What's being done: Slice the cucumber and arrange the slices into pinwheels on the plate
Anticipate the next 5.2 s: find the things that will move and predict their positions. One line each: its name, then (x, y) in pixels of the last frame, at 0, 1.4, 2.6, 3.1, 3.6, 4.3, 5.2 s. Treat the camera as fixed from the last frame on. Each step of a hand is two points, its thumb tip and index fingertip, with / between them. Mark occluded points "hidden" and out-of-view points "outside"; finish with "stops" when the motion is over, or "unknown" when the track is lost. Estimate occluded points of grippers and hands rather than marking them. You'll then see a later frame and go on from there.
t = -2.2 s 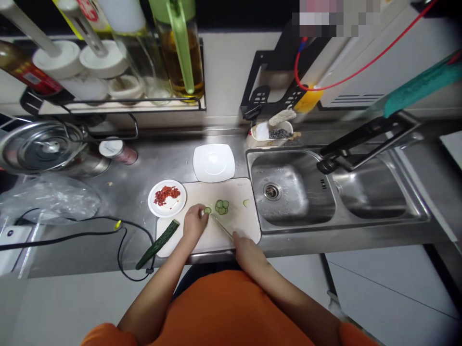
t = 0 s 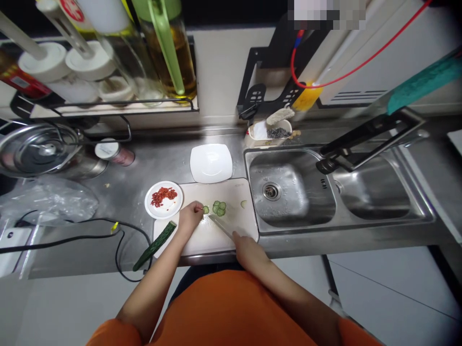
round cucumber slice: (206, 210) (205, 212) (205, 213) (187, 211) stops
round cucumber slice: hidden hidden hidden hidden hidden (219, 206) (204, 214)
left hand: (202, 211)/(203, 208) (203, 215)/(203, 211) (203, 215)/(202, 214) (183, 214)/(185, 213) (205, 210)/(205, 207) (217, 206)/(216, 206) (203, 217)/(203, 212)
right hand: (244, 248)/(234, 240) (233, 241)/(226, 236) (243, 252)/(233, 243) (243, 251)/(234, 243) (243, 249)/(234, 243) (244, 249)/(235, 242) (239, 246)/(231, 238)

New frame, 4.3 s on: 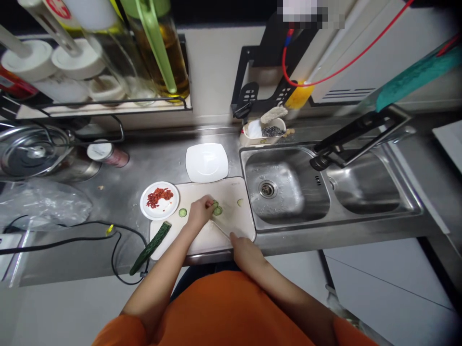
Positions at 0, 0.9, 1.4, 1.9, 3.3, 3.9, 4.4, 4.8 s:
kitchen knife: (223, 228) (219, 225) (215, 224) (213, 223) (221, 230) (221, 229) (222, 228) (217, 224)
round cucumber slice: (215, 205) (201, 214) (202, 213) (202, 212) (181, 211) stops
round cucumber slice: hidden hidden hidden hidden (211, 208) (209, 207) (199, 210) (199, 210)
left hand: (213, 205)/(213, 205) (200, 217)/(200, 212) (200, 216)/(200, 211) (200, 216)/(200, 211) (206, 210)/(207, 207) (205, 209)/(206, 208) (197, 213)/(198, 210) (197, 214)/(198, 210)
right hand: (241, 247)/(232, 240) (236, 245)/(228, 237) (232, 241)/(224, 236) (228, 243)/(222, 236) (239, 249)/(231, 243) (240, 249)/(231, 241) (241, 247)/(232, 239) (235, 242)/(227, 235)

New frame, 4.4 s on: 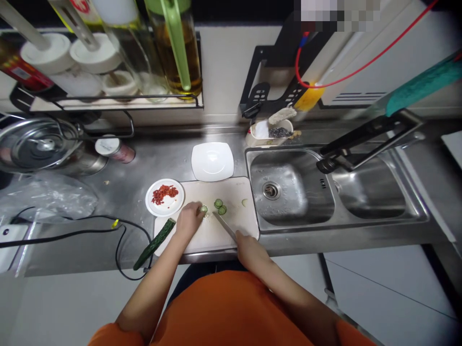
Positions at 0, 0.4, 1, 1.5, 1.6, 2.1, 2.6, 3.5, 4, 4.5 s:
kitchen knife: (227, 227) (222, 223) (216, 220) (216, 220) (215, 220) (221, 225) (223, 225) (225, 228) stops
round cucumber slice: (204, 209) (203, 209) (205, 209) (204, 208) (204, 208) (207, 209) (188, 210) stops
round cucumber slice: hidden hidden hidden hidden hidden hidden hidden (219, 203) (205, 210) (206, 210)
left hand: (202, 211)/(203, 208) (202, 212)/(202, 209) (202, 213)/(203, 208) (202, 212)/(204, 208) (202, 212)/(204, 208) (202, 211)/(202, 212) (185, 212)/(186, 213) (217, 204)/(218, 203) (201, 209)/(205, 209) (203, 214)/(204, 211)
right hand: (245, 247)/(237, 239) (240, 242)/(231, 234) (232, 237)/(225, 233) (231, 237)/(225, 232) (230, 238)/(224, 233) (240, 246)/(232, 239) (241, 246)/(233, 238) (241, 245)/(233, 238) (244, 246)/(235, 239) (245, 246)/(236, 239)

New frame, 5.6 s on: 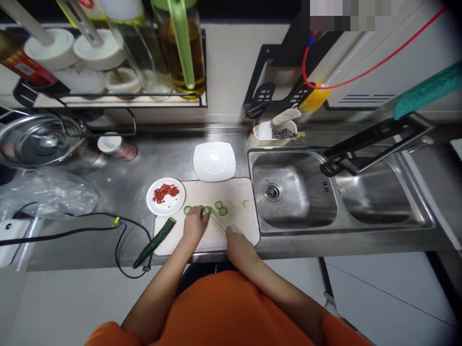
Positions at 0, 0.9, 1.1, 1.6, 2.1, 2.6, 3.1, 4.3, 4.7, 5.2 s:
kitchen knife: (219, 222) (225, 227) (226, 227) (226, 228) (226, 228) (226, 229) (225, 229) (218, 220) (216, 220) (222, 226)
round cucumber slice: (208, 210) (208, 210) (192, 208) (190, 209) stops
round cucumber slice: (219, 204) (219, 204) (219, 204) (219, 204) (219, 204) (219, 204) (214, 205) (206, 208) stops
left hand: (206, 214)/(206, 210) (204, 211)/(203, 212) (190, 211)/(190, 211) (193, 210)/(195, 206) (215, 207)/(218, 203) (215, 206)/(218, 203) (211, 206)/(213, 205) (203, 213)/(205, 208) (203, 213)/(205, 207) (204, 212)/(205, 211)
right hand: (235, 240)/(228, 235) (243, 250)/(235, 242) (244, 249)/(235, 242) (244, 248)/(235, 241) (243, 248)/(235, 239) (244, 248)/(236, 239) (244, 249)/(236, 239) (232, 240)/(226, 232) (231, 238)/(225, 230) (239, 248)/(231, 239)

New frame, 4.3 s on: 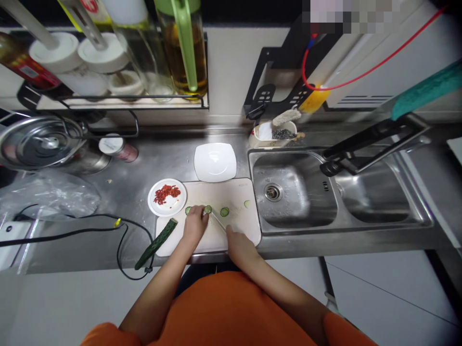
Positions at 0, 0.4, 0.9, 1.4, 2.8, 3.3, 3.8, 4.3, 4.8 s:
kitchen knife: (219, 220) (218, 220) (224, 226) (225, 227) (226, 228) (228, 225) (223, 222) stops
round cucumber slice: (208, 209) (208, 209) (209, 210) (190, 211) hidden hidden (188, 210) stops
round cucumber slice: (224, 211) (224, 211) (224, 211) (224, 211) (214, 205) (210, 210) stops
left hand: (205, 214)/(207, 208) (205, 214)/(207, 208) (205, 213)/(206, 212) (185, 214)/(186, 212) (213, 207)/(212, 207) (205, 209)/(210, 206) (206, 213)/(209, 208) stops
right hand: (234, 240)/(228, 232) (233, 239)/(227, 231) (241, 248)/(233, 239) (242, 250)/(235, 236) (244, 248)/(236, 238) (247, 246)/(238, 234) (239, 242)/(232, 229) (236, 240)/(229, 229) (235, 240)/(228, 230)

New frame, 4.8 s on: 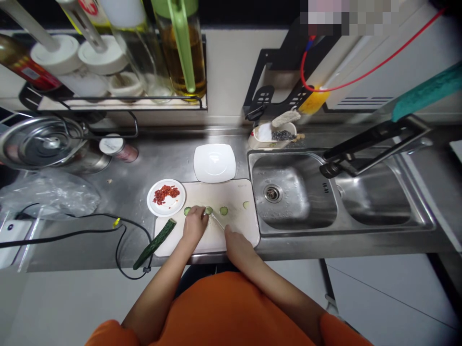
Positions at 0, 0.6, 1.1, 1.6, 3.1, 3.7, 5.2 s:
kitchen knife: (219, 221) (226, 228) (226, 229) (226, 230) (220, 222) (219, 221) (226, 230)
round cucumber slice: (209, 210) (209, 212) (189, 211) (188, 211) (188, 211) (188, 211) hidden
round cucumber slice: (224, 210) (224, 210) (224, 210) (224, 210) (208, 210) (207, 209) (189, 211)
left hand: (204, 215)/(208, 209) (206, 212)/(205, 214) (185, 213)/(185, 212) (220, 210)/(221, 208) (205, 214)/(206, 209) (205, 213)/(206, 208) (186, 213)/(187, 211)
right hand: (233, 241)/(227, 231) (244, 250)/(235, 238) (245, 250)/(236, 236) (242, 247)/(235, 242) (237, 242)/(229, 232) (235, 240)/(228, 230) (245, 250)/(236, 241)

